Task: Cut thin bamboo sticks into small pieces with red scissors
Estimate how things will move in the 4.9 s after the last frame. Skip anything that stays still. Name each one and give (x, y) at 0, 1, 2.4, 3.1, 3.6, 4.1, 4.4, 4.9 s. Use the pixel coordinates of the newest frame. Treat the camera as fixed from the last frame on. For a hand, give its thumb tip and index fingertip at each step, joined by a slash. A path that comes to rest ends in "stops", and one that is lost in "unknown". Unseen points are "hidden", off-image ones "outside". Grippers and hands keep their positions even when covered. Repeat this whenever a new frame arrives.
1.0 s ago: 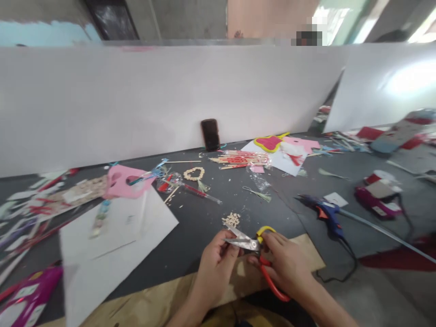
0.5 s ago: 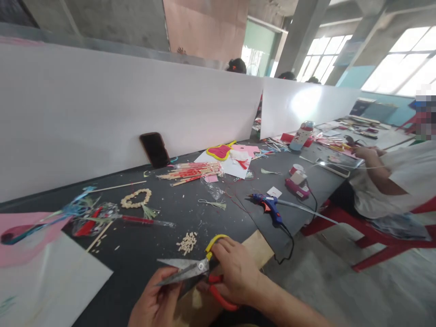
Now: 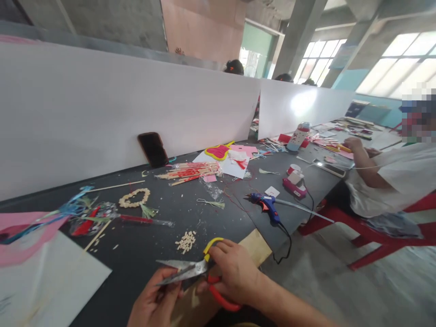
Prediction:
scissors with red and yellow handles: (204, 267) (207, 262) (208, 264) (207, 261) (208, 263) (207, 262) (208, 259) (209, 258)
short thin bamboo stick: hidden (181, 277) (181, 278) (180, 275) (181, 273) (180, 273) (182, 269) (185, 265)
left hand: (183, 273)/(181, 281) (181, 271)/(183, 280) (186, 267)/(183, 278) (182, 269)/(184, 275) (185, 266)/(187, 272) (185, 267)/(185, 271) (186, 265)/(187, 268) (187, 262)/(187, 265)
right hand: (200, 289)/(209, 263) (206, 270)/(209, 258) (207, 269)/(213, 265) (205, 275)/(211, 256) (202, 273)/(211, 266) (212, 265)/(209, 256) (208, 266)/(207, 255) (221, 263)/(211, 239)

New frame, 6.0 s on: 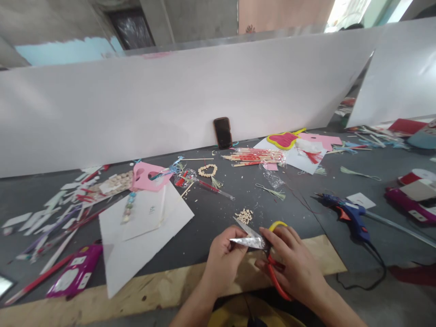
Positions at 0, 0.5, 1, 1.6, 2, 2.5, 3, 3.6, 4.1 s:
scissors with red and yellow handles: (264, 246) (263, 246) (262, 247) (262, 247) (262, 247) (263, 249) (258, 221) (247, 207) (287, 218)
short thin bamboo stick: hidden hidden hidden hidden hidden (239, 242) (230, 218) (224, 206) (258, 227)
left hand: (248, 241)/(248, 248) (247, 239)/(249, 246) (246, 238)/(247, 244) (244, 240)/(245, 249) (242, 239)/(248, 241) (246, 243)/(246, 248) (241, 224)/(240, 220) (235, 209)/(233, 208) (193, 237)/(196, 225)
right hand: (263, 257)/(260, 231) (258, 259)/(258, 231) (259, 256)/(256, 234) (259, 261)/(256, 232) (258, 261)/(255, 233) (260, 257)/(256, 235) (256, 232)/(254, 208) (245, 217)/(244, 200) (277, 219)/(274, 204)

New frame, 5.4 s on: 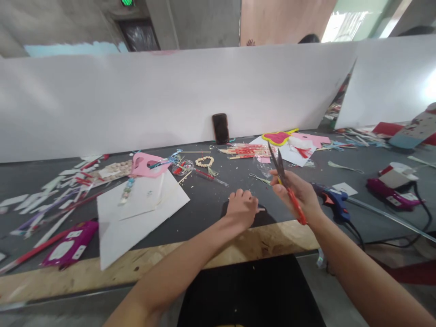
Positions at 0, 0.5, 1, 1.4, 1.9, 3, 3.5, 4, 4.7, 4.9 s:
scissors with red and yellow handles: (285, 183) (244, 173) (243, 180) (240, 183) (240, 182) (235, 189) stops
short thin bamboo stick: (260, 209) (222, 180) (215, 183) (215, 187) (214, 181) (221, 185) (222, 188) stops
left hand: (257, 207)/(256, 207) (224, 181)/(224, 182) (219, 184)/(217, 175) (219, 185)/(215, 176) (211, 180)/(204, 184) (223, 185)/(220, 185) (222, 188)/(221, 187) (222, 188)/(221, 188) stops
right hand: (275, 185)/(271, 174) (238, 186)/(240, 165) (240, 187)/(239, 174) (237, 189)/(235, 177) (237, 189)/(235, 177) (234, 195)/(232, 182) (234, 197)/(232, 183) (233, 198)/(233, 185) (230, 207)/(232, 184) (231, 203)/(232, 185)

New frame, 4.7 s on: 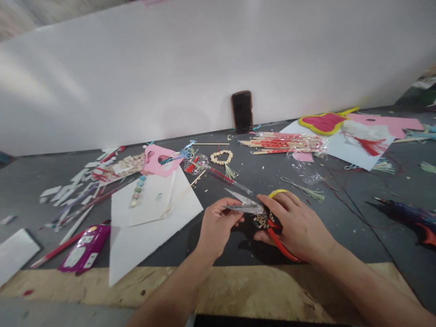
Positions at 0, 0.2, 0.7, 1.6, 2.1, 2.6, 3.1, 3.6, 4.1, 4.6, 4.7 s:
left hand: (242, 207)/(243, 206) (245, 208)/(245, 209) (247, 209)/(244, 209) (251, 211)/(247, 215) (245, 212)/(245, 213) (253, 217)/(248, 217) (248, 213)/(246, 213) (247, 218)/(245, 214) (249, 219)/(244, 213) (247, 217)/(248, 223) (248, 215)/(246, 226)
right hand: (257, 234)/(259, 198) (257, 228)/(259, 199) (259, 223)/(259, 201) (260, 224)/(260, 205) (254, 234)/(258, 200) (260, 223)/(260, 206) stops

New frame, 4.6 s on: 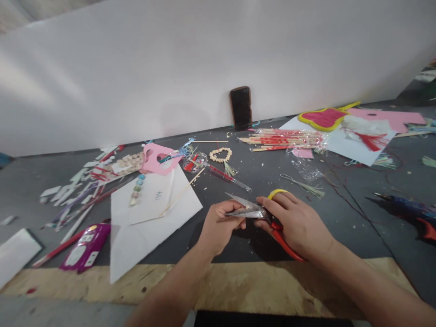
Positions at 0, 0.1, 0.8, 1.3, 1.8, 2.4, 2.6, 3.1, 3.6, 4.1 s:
left hand: (247, 214)/(247, 220) (247, 212)/(245, 223) (248, 207)/(246, 218) (246, 204)/(245, 213) (245, 203)/(246, 206) (248, 204)/(246, 210) (248, 208)/(245, 212) (251, 213)/(245, 214) (248, 212)/(246, 215) (249, 214)/(245, 218)

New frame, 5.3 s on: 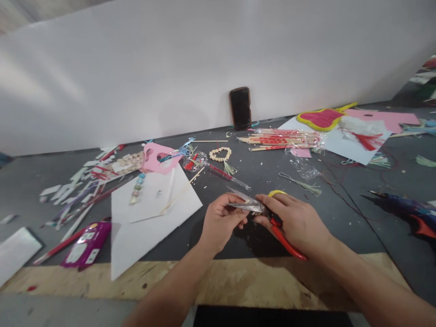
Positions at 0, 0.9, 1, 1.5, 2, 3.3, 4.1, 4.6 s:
right hand: (259, 216)/(258, 198) (258, 218)/(258, 198) (257, 217)/(257, 197) (257, 218)/(258, 198) (255, 221)/(257, 198) (253, 225)/(256, 192) (255, 219)/(256, 196) (256, 220)/(257, 197)

